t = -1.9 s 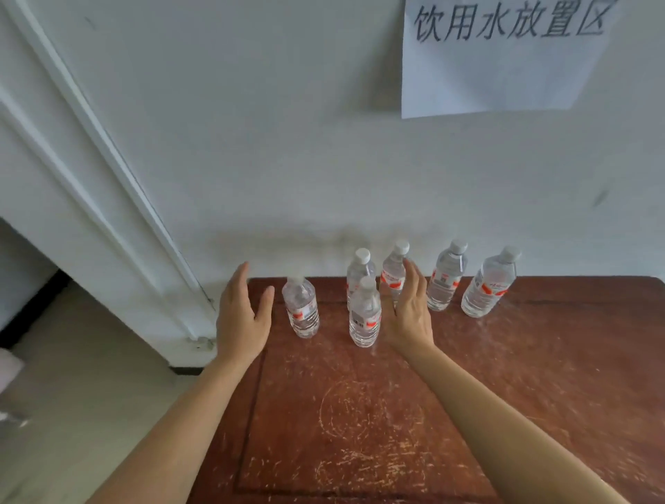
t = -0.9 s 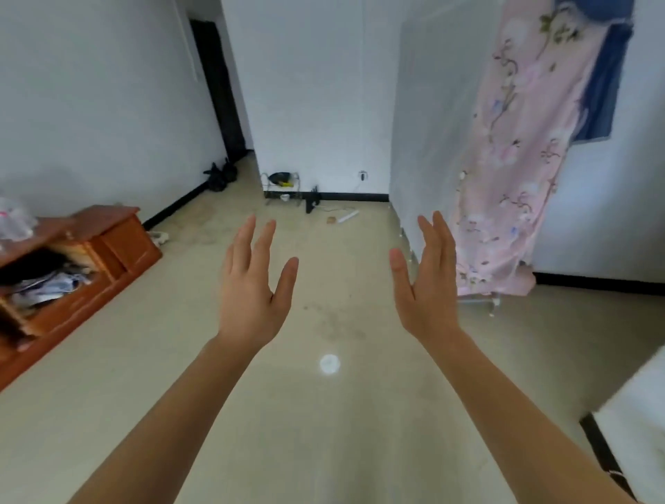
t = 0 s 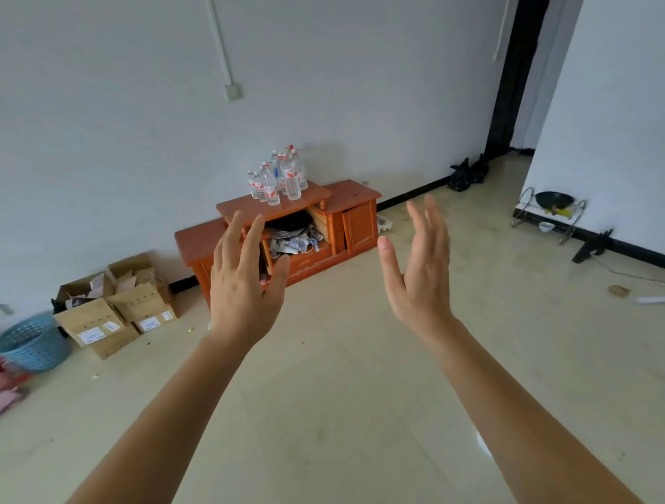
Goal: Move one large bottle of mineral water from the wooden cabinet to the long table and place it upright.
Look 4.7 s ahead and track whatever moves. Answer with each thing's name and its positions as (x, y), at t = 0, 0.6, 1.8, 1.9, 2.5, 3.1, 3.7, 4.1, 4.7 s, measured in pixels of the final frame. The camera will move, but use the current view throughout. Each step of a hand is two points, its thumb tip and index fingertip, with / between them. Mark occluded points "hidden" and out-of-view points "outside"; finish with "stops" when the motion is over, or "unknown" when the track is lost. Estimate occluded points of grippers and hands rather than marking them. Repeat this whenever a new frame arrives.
large wide ribbed water bottle with white cap and red handle: (292, 180) (292, 180) (292, 180) (292, 180) (292, 180) (297, 179) (308, 207) (306, 212) (306, 215)
left hand: (283, 257)/(260, 218) (268, 180)/(251, 160) (272, 134)/(263, 124) (269, 138)/(260, 130) (269, 162)/(259, 156) (296, 177)/(285, 175) (303, 188)/(300, 185) (299, 196)/(295, 186) (296, 196)/(293, 189)
right hand: (385, 235)/(411, 202) (324, 159)/(333, 141) (298, 124)/(301, 114) (293, 128)/(297, 118) (281, 155)/(288, 145) (292, 154)/(295, 154) (314, 173)/(318, 177) (308, 191)/(302, 183) (313, 194)/(304, 189)

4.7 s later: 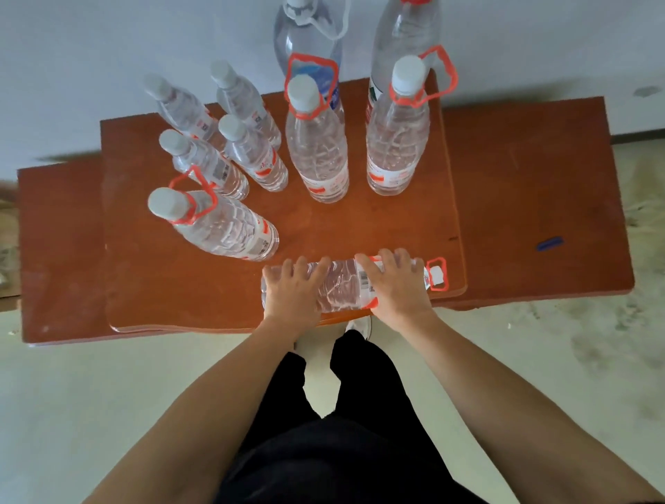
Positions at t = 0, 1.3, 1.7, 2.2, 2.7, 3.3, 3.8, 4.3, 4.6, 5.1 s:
large wide ribbed water bottle with white cap and red handle: (348, 285) outside hidden hidden hidden hidden hidden hidden hidden outside

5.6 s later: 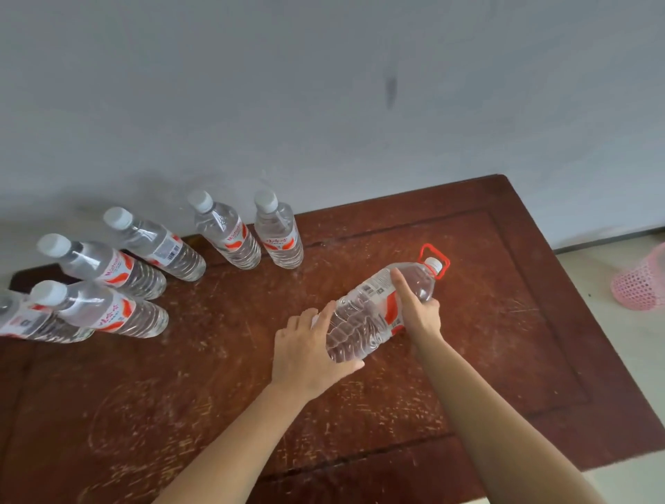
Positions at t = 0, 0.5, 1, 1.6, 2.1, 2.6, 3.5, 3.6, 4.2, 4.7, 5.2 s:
large wide ribbed water bottle with white cap and red handle: (366, 316) (370, 230) (343, 198) (352, 202) (352, 202) hidden hidden hidden hidden hidden hidden
left hand: (368, 356)/(332, 296) (359, 289)/(321, 230) (353, 237)/(325, 196) (269, 229)/(266, 207) outside unknown
right hand: (392, 269)/(405, 292) (354, 214)/(415, 194) (313, 202)/(357, 134) (360, 200)/(387, 149) outside unknown

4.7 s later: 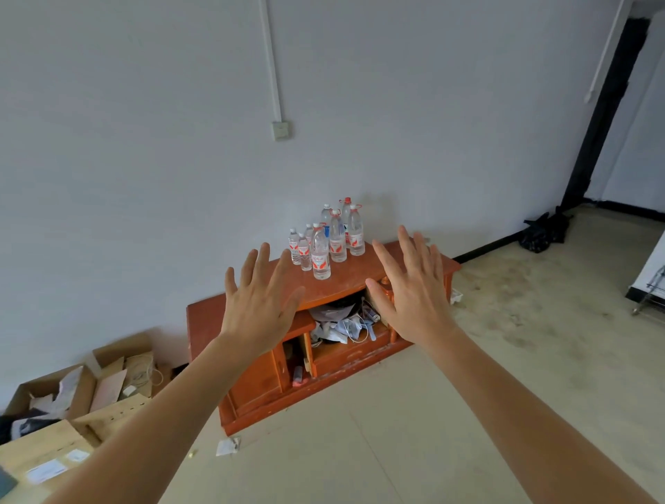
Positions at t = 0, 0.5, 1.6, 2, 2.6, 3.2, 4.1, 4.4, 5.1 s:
large tapered water bottle with white cap and red handle: (320, 255) (320, 255) (320, 255) (319, 252) (348, 278) (345, 288) (330, 273) (287, 227) (239, 226)
left hand: (299, 285)/(286, 250) (309, 219)/(296, 203) (305, 242)/(296, 237) (315, 257)/(304, 255) (340, 262)/(332, 253) (337, 271)/(331, 259) (327, 254)/(318, 243) (289, 219)/(278, 203) (272, 216)/(263, 187)
right hand: (372, 279)/(380, 241) (359, 213)/(363, 194) (321, 212)/(317, 206) (322, 220)/(319, 218) (366, 242)/(369, 247) (350, 266)/(346, 256) (338, 250)/(329, 238) (305, 212)/(293, 199) (274, 210)/(261, 180)

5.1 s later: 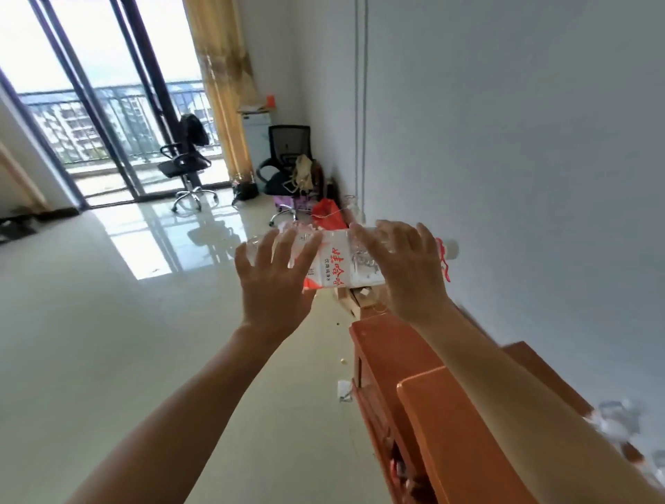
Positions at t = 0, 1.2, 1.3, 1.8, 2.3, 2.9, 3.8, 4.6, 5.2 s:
large tapered water bottle with white cap and red handle: (346, 258) outside outside outside outside outside outside outside outside
left hand: (308, 281)/(309, 231) outside outside outside outside outside outside outside outside
right hand: (369, 286)/(357, 225) outside outside outside outside outside outside outside outside

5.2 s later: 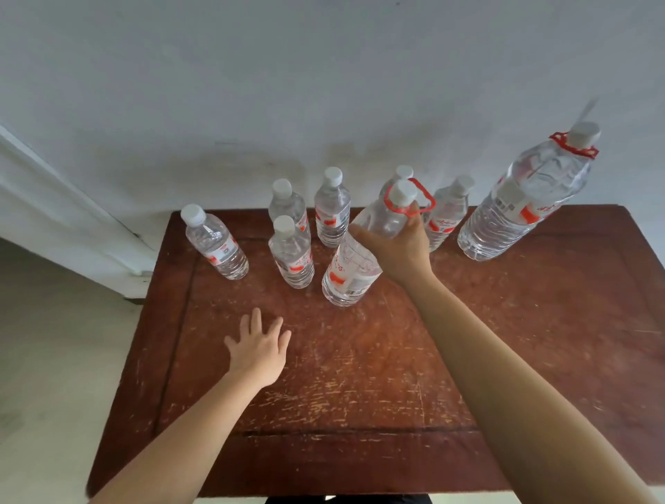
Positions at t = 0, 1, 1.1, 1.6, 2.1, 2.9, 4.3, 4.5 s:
large tapered water bottle with white cap and red handle: (366, 247) (349, 260) (349, 260) hidden hidden hidden hidden hidden
left hand: (286, 331)/(280, 314) (251, 336)/(230, 314) (222, 356)/(192, 336) unknown
right hand: (352, 226)/(391, 199) (322, 314)/(370, 280) (315, 304)/(366, 283) outside unknown

